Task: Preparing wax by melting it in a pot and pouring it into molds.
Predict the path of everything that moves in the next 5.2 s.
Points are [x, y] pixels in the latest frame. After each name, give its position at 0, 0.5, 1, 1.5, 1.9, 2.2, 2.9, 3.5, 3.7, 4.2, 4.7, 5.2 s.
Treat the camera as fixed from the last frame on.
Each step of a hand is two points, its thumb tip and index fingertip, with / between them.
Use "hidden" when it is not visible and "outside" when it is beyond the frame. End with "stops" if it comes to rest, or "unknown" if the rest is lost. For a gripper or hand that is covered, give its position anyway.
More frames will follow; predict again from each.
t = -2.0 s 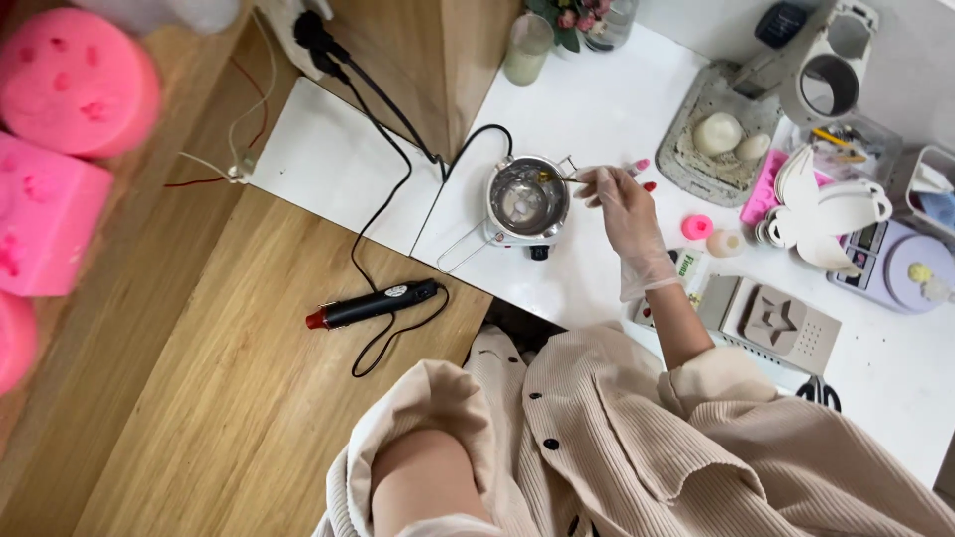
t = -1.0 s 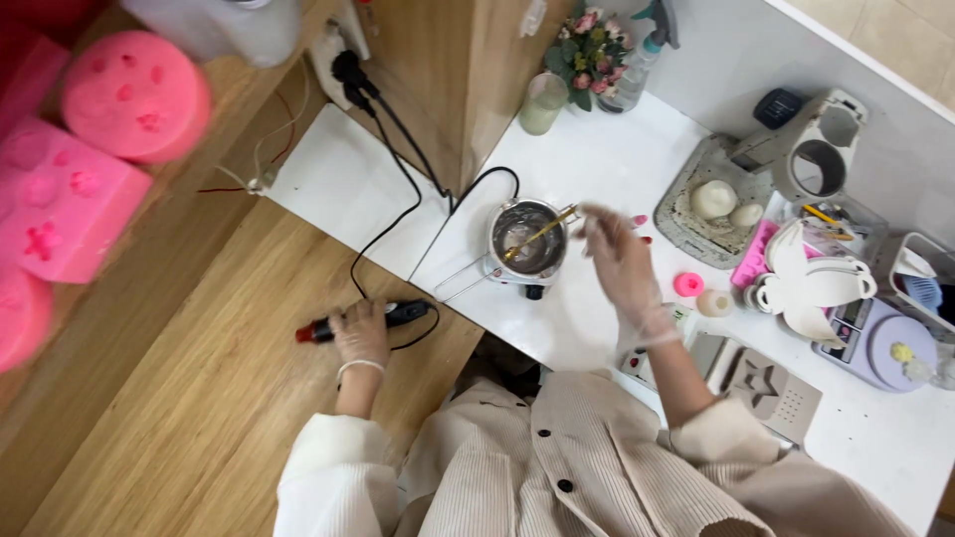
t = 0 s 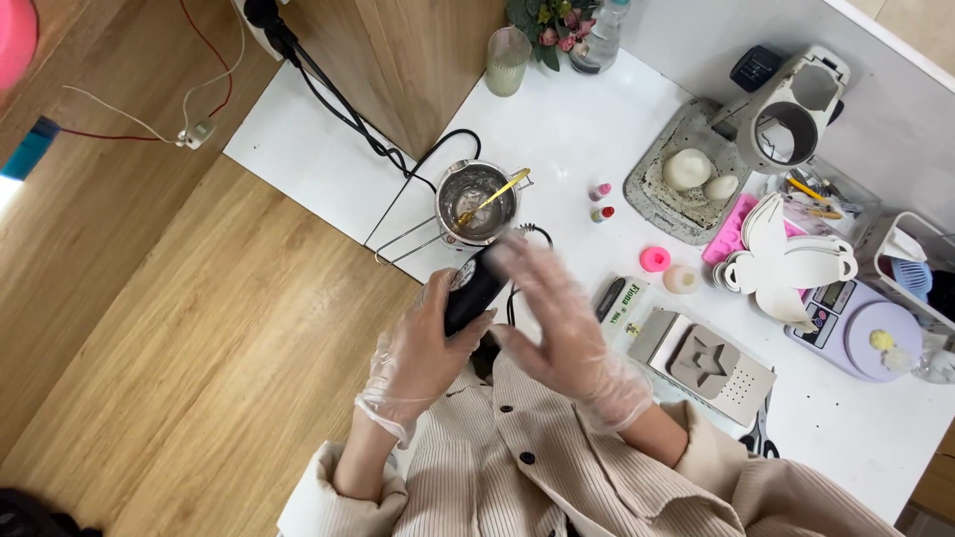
black heat gun with red nozzle: [454, 306] [407, 335] [369, 339] [440, 352] [510, 312] [536, 308] [544, 274] [546, 274] [543, 275] [541, 272] [550, 274] [553, 284]
steel melting pot with wire handle: [476, 201] [476, 201] [476, 201] [476, 201] [476, 201] [476, 201] [476, 201] [478, 173] [477, 173] [473, 173] [476, 185] [476, 185]
left hand: [489, 312]/[454, 276] [441, 335]/[393, 296] [399, 360]/[351, 326] [434, 358]/[458, 330] [531, 322]/[538, 320] [563, 320]/[574, 313] [388, 223]/[372, 207] [405, 203]/[403, 206] [411, 210]/[410, 211] [411, 213]/[407, 212] [390, 240]/[339, 209] [393, 326]/[360, 283]
right hand: [517, 305]/[533, 254] [468, 345]/[463, 265] [469, 367]/[449, 350] [501, 365]/[491, 320] [563, 365]/[542, 330] [566, 356]/[570, 319] [554, 311]/[575, 297] [552, 316]/[576, 302] [544, 315]/[574, 305] [545, 308]/[574, 295] [562, 315]/[582, 297] [558, 326]/[571, 317]

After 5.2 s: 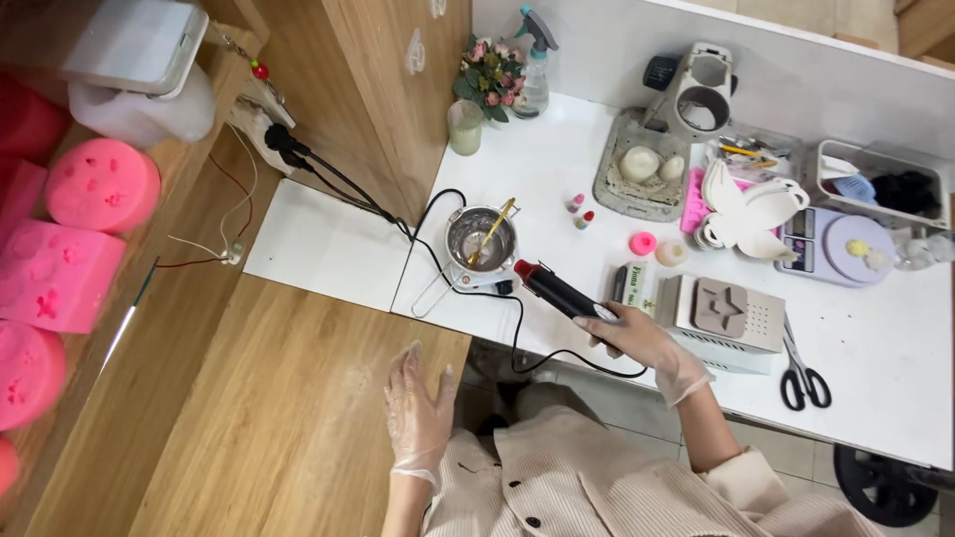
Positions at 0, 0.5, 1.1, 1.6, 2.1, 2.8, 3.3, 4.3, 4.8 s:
black heat gun with red nozzle: [564, 295] [560, 301] [560, 292] [562, 284] [554, 279] [551, 280] [551, 289] [549, 281] [553, 279]
left hand: [449, 371]/[411, 345] [435, 335]/[402, 309] [439, 295]/[422, 274] [450, 306]/[425, 271] [447, 297]/[430, 265] [444, 300]/[427, 269] [440, 298]/[434, 265] [446, 302]/[440, 271] [448, 303]/[441, 271]
right hand: [582, 326]/[590, 320] [578, 323]/[594, 309] [583, 312]/[599, 300] [581, 311]/[601, 295] [566, 298]/[585, 289] [565, 299]/[587, 294] [566, 304]/[587, 297] [563, 298]/[585, 298] [563, 296]/[587, 297]

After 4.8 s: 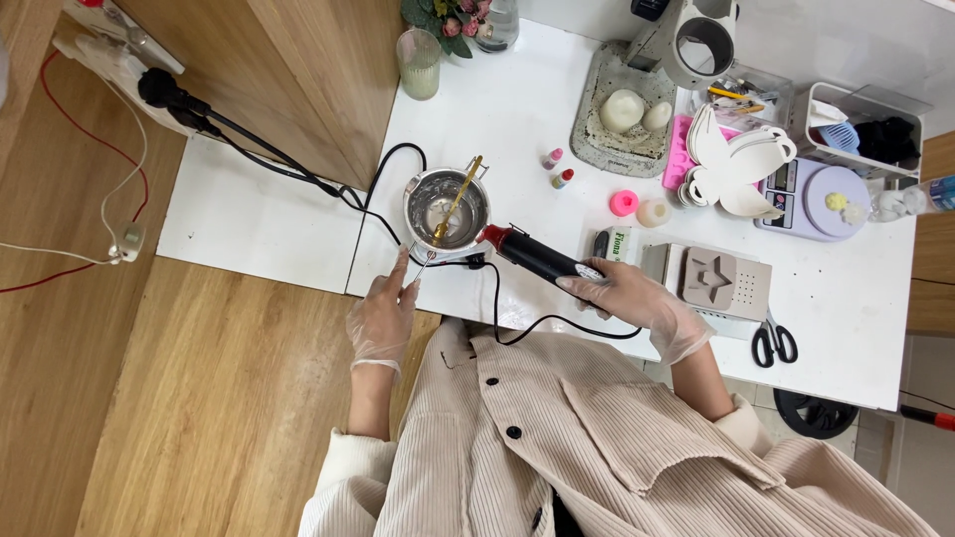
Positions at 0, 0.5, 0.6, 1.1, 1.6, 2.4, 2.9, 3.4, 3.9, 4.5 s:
gold stirring spoon: [458, 198] [458, 198] [458, 198] [458, 198] [458, 198] [458, 198] [458, 198] [443, 211] [428, 223] [421, 254]
left hand: [415, 288]/[404, 249] [414, 287]/[404, 248] [410, 287]/[402, 246] [390, 280]/[393, 240] [385, 279]/[388, 236] [387, 281]/[386, 236] [407, 232]/[392, 196] [500, 196]/[495, 189] [427, 217]/[417, 216] [398, 267]/[393, 264]
right hand: [561, 284]/[580, 277] [564, 288]/[586, 271] [567, 285]/[585, 274] [571, 278]/[587, 262] [575, 276]/[590, 259] [581, 273]/[592, 256] [582, 275]/[588, 255] [584, 278]/[592, 264] [578, 282]/[591, 273] [569, 278]/[591, 253]

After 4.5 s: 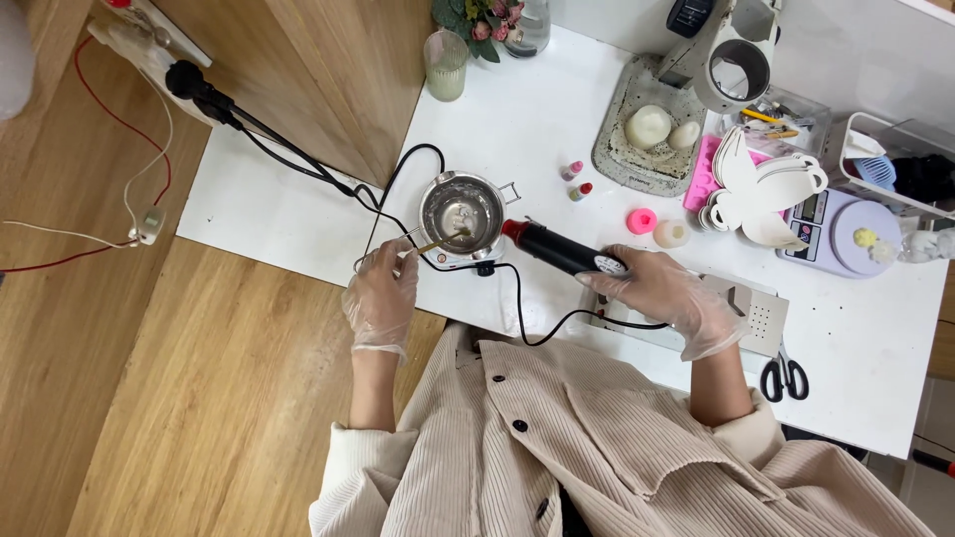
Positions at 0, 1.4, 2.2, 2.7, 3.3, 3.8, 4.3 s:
black heat gun with red nozzle: [564, 252] [571, 224] [497, 208] [491, 209] stops
left hand: [411, 256]/[407, 252] [402, 280]/[383, 236] [416, 294]/[414, 250] [422, 293]/[420, 251] [422, 292]/[420, 251] [422, 288]/[406, 255] [420, 289]/[403, 257]
right hand: [581, 281]/[605, 258] [594, 248]/[614, 226] [513, 231]/[542, 232] [503, 236]/[536, 224] [505, 232]/[536, 233] [497, 235]/[532, 239] [497, 234]/[533, 239]

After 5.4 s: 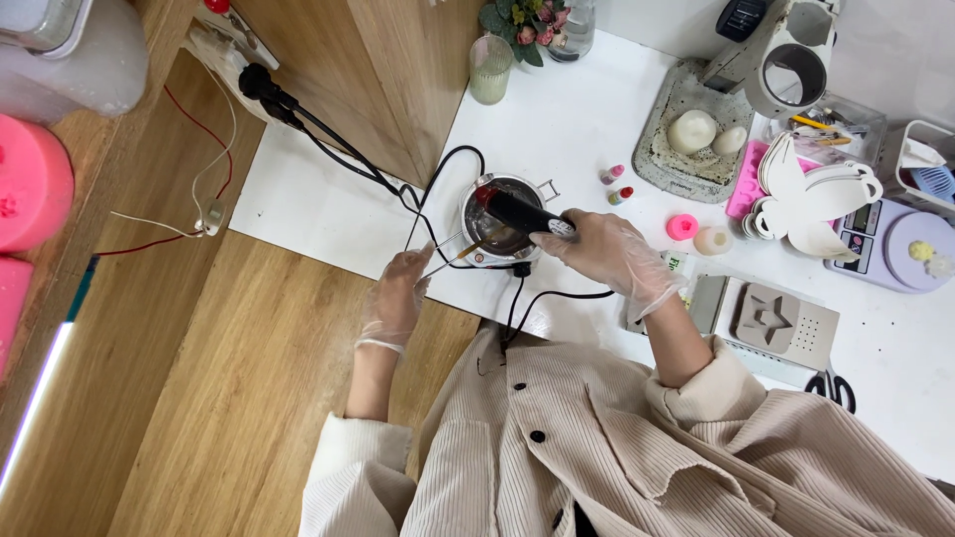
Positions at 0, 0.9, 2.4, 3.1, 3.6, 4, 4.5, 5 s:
black heat gun with red nozzle: [524, 213] [521, 219] [546, 225] [539, 227] [537, 228] [536, 218] [543, 209] [540, 210]
left hand: [426, 281]/[433, 244] [419, 267]/[430, 231] [396, 230]/[428, 205] stops
right hand: [535, 239]/[565, 227] [534, 244]/[568, 240] [575, 250]/[585, 230] [569, 253]/[576, 229] [564, 253]/[576, 232] [562, 244]/[571, 220] stops

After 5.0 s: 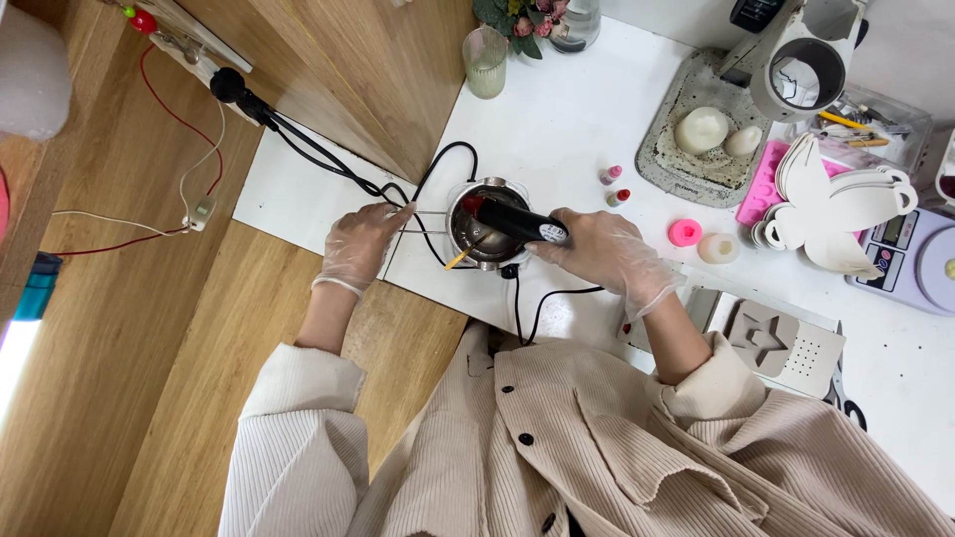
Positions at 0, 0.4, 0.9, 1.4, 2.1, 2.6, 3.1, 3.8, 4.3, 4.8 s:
black heat gun with red nozzle: [515, 219] [511, 226] [510, 227] [504, 233] [505, 232] [507, 235] [505, 242] [517, 237] [533, 229] [507, 232]
steel melting pot with wire handle: [489, 224] [488, 225] [489, 224] [488, 223] [489, 224] [490, 221] [489, 222] [489, 218] [489, 222] [509, 217]
left hand: [383, 229]/[410, 206] [382, 232]/[410, 206] [378, 234]/[409, 207] [373, 235]/[408, 207] [372, 235]/[409, 207] [376, 231]/[410, 205] [380, 229]/[409, 207] [385, 240]/[407, 213] [449, 300]/[436, 270] [507, 293]/[518, 304]
right hand: [530, 249]/[556, 227] [528, 254]/[555, 234] [525, 261]/[551, 232] [525, 266]/[549, 233] [525, 265]/[548, 228] [529, 269]/[548, 237] [528, 270]/[546, 239] [535, 273]/[560, 250] [539, 266]/[580, 253] [516, 271]/[558, 256]

